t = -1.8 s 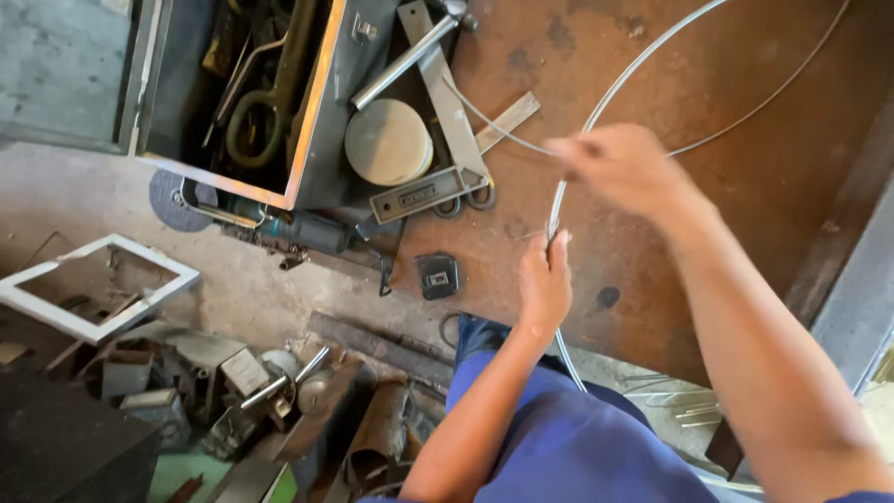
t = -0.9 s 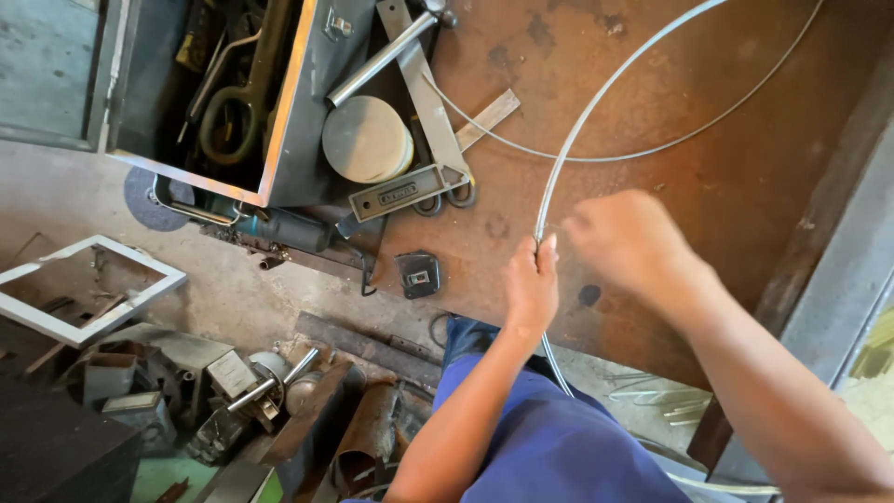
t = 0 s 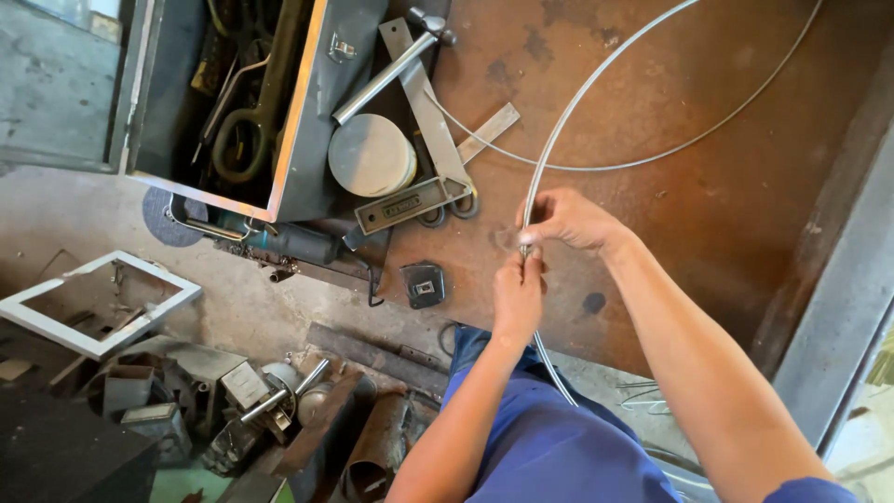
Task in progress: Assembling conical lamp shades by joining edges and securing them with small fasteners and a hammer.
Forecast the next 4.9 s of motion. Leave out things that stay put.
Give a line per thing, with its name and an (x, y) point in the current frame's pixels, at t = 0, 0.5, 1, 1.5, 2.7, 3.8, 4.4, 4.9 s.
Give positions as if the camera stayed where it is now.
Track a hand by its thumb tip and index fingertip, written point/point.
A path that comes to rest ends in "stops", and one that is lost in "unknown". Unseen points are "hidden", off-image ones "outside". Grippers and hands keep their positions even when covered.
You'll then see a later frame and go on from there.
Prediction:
tied wire hoop bundle: (532, 196) (546, 176) (549, 336) (589, 416) outside outside outside outside
left hand: (536, 251)/(543, 270) (537, 253)/(537, 262) (536, 244)/(531, 253) (575, 249)/(572, 267) outside outside outside outside
right hand: (524, 240)/(520, 227) (520, 220)/(531, 211) outside outside outside outside outside outside

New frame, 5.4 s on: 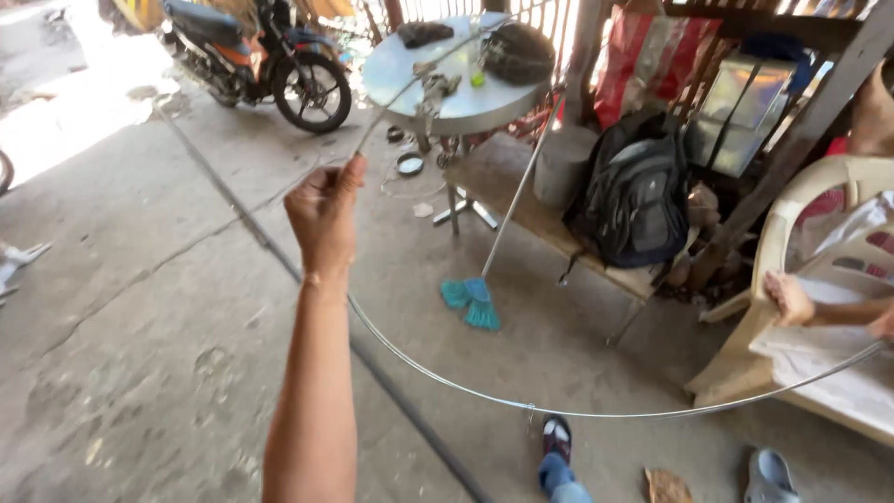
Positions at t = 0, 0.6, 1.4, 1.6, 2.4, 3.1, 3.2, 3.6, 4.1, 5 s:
tied wire hoop bundle: (447, 380) (500, 128) (541, 27) (551, 28) (596, 75) hidden hidden hidden hidden hidden
left hand: (355, 162)/(357, 183) (399, 7)/(395, 11) outside outside (476, 126)/(483, 131) (313, 393)/(317, 397) (304, 438)/(308, 441) outside outside outside
right hand: (882, 337)/(863, 357) (733, 144)/(708, 166) unknown

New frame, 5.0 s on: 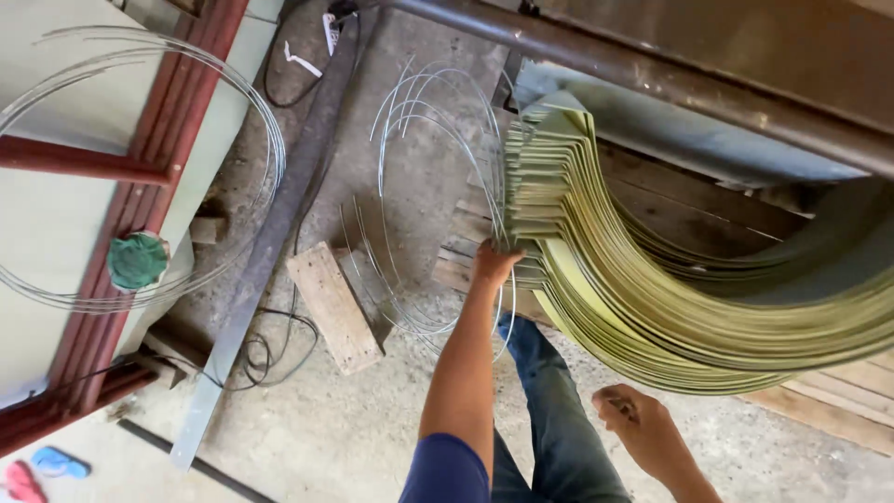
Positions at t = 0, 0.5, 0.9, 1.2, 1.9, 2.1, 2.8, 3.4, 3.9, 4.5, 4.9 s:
bunch of loose wire hoops: (447, 210) (424, 223) (363, 226) (392, 159) (399, 87) (397, 52) outside outside outside outside outside
left hand: (523, 246)/(485, 231) (475, 268)/(464, 272) (349, 273)/(352, 285) (369, 201)/(372, 212) (335, 62)/(362, 90) (285, 25)/(327, 49) outside outside outside outside outside
right hand: (599, 399)/(596, 396) (583, 383)/(583, 380) (549, 364)/(551, 359) (387, 354)/(397, 316) (358, 207)/(357, 227) (335, 82)/(331, 111) outside outside outside outside outside

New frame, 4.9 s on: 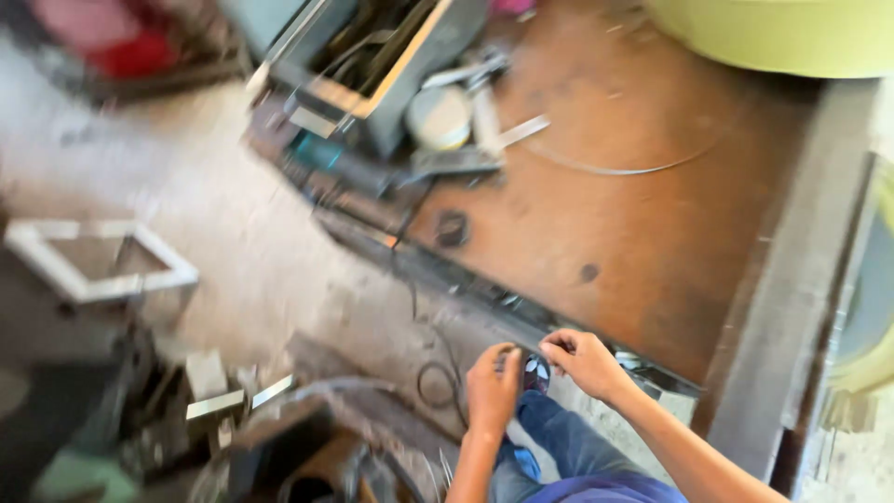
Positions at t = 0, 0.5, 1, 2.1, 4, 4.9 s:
single curved wire: (643, 170) (643, 170) (643, 170) (701, 257) hidden hidden
black tape measure: (451, 228) (451, 228) (451, 228) (451, 228) (451, 228) (488, 199)
left hand: (511, 353)/(507, 346) outside (716, 159)/(722, 147) (505, 268)/(492, 255) unknown
right hand: (543, 350)/(542, 352) (719, 268)/(707, 272) (790, 245)/(776, 251) (737, 197)/(725, 199) (501, 161)/(497, 173) (731, 318)/(715, 320)

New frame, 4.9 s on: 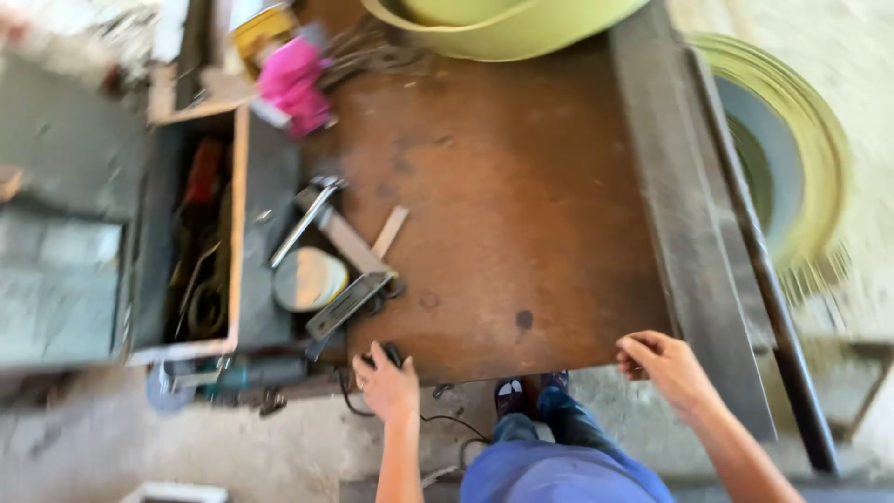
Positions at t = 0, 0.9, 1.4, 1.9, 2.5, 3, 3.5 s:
black tape measure: (383, 359) (536, 331) (683, 305) hidden hidden hidden hidden
left hand: (410, 360)/(371, 341) (763, 298)/(738, 260) (765, 304)/(749, 274) (637, 314)/(616, 310) (861, 115)/(843, 121) outside/(789, 14) outside
right hand: (625, 343)/(617, 348) (871, 364)/(851, 365) outside outside outside outside outside

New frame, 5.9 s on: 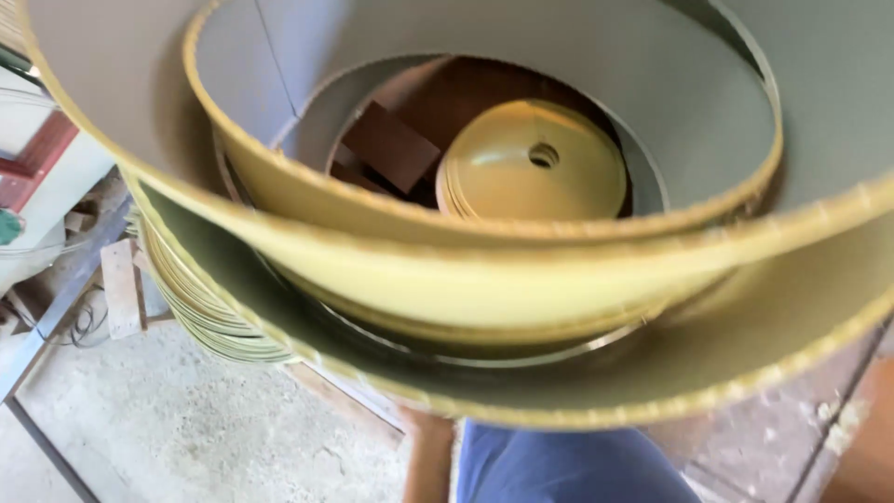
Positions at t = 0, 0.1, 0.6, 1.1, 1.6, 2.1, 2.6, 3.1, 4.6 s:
stack of large yellow shade rings: (489, 258) (452, 225) (368, 261) (408, 280) (400, 265) (389, 271) (399, 272) (387, 285) (215, 394)
stack of yellow conical discs: (535, 165) (535, 165) hidden hidden hidden hidden hidden (566, 437) outside
paintbrush: hidden hidden hidden (482, 373) (461, 413) outside outside outside hidden
left hand: (412, 390)/(454, 373) (402, 388)/(444, 366) (315, 362)/(378, 311) (317, 330)/(362, 286) (287, 320)/(342, 269) (289, 333)/(337, 280) (296, 343)/(353, 293) (287, 350)/(345, 300) outside
right hand: (883, 210)/(850, 197) (779, 247)/(757, 233) (608, 311)/(583, 294) (622, 310)/(620, 279) (527, 353)/(546, 329) (536, 278)/(529, 262) (548, 284)/(548, 272) (676, 467)/(666, 448) outside/(523, 485)

